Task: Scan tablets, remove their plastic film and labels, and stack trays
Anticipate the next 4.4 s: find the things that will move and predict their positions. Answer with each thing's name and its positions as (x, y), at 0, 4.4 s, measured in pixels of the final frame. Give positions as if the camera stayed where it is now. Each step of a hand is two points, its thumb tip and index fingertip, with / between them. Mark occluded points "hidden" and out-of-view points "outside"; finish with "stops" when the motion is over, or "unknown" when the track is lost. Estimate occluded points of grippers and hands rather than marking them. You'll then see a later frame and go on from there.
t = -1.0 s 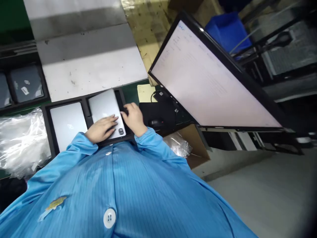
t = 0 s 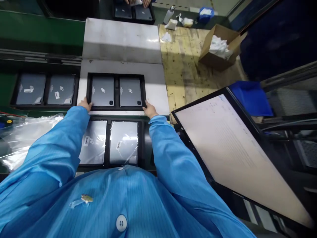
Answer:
right hand: (141, 102)/(145, 98) (163, 155)/(177, 158)

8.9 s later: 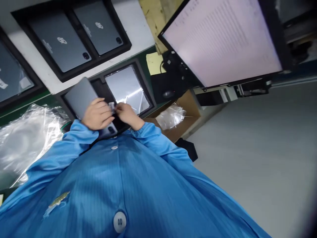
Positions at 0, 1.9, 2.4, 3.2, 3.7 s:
black foam tray: (105, 98) (105, 98) (105, 98) (105, 98) (111, 111)
silver tablet: (85, 102) (101, 114) (101, 114) (101, 114) (106, 118)
silver tablet: (127, 91) (127, 91) (127, 92) (126, 100) (127, 100)
small white barcode label: hidden (126, 100) (152, 95) hidden hidden
right hand: (115, 109)/(113, 111) (122, 102)/(128, 103) (151, 96)/(157, 100) (140, 101)/(141, 102) (148, 106)/(143, 98)

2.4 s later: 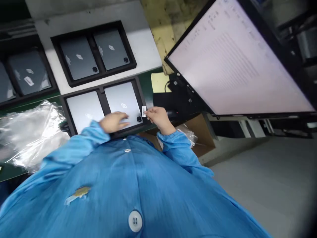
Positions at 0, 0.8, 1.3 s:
black foam tray: (105, 108) (105, 108) (107, 118)
silver tablet: (85, 111) (85, 111) (89, 123)
silver tablet: (123, 104) (122, 111) (124, 111)
left hand: (127, 123)/(126, 119) (138, 118)/(134, 119) (81, 138)/(69, 139)
right hand: (143, 112)/(149, 118) (136, 115)/(137, 116) (142, 121)/(141, 113)

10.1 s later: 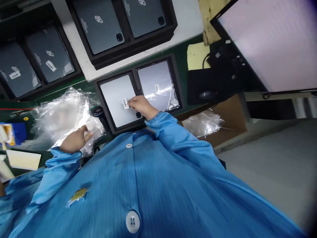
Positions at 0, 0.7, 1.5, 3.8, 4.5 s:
silver tablet: (120, 100) (117, 94) (121, 101) (124, 98) (124, 98)
small white barcode label: (125, 103) (136, 99) hidden hidden hidden
small white barcode label: (158, 89) (158, 89) (158, 89) (182, 96) (199, 92)
clear plastic film: (158, 87) (158, 87) (158, 87) (75, 120) hidden
left hand: (96, 130)/(89, 130) (138, 114)/(133, 114) (139, 123)/(138, 121) (88, 124)/(82, 133) (177, 94)/(173, 93)
right hand: (128, 104)/(128, 106) (140, 101)/(139, 104) (144, 100)/(144, 101) (179, 97)/(180, 102) (196, 94)/(195, 99)

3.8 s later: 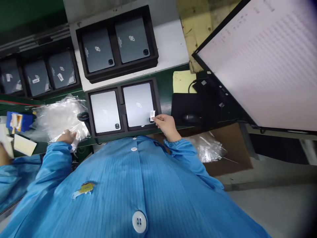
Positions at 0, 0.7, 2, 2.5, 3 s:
black foam tray: (122, 108) (122, 108) (121, 109) (116, 48) (111, 47)
silver tablet: (105, 111) (105, 111) (102, 113) (94, 53) (90, 50)
silver tablet: (139, 104) (138, 102) (139, 105) (139, 38) (129, 40)
small white barcode label: (153, 116) (167, 114) hidden hidden hidden
left hand: (75, 126)/(68, 132) (156, 113)/(155, 111) (95, 126)/(91, 127) unknown
right hand: (150, 116)/(154, 121) (165, 116)/(168, 121) (157, 115)/(156, 116) (156, 55)/(159, 52) (151, 47)/(153, 45)

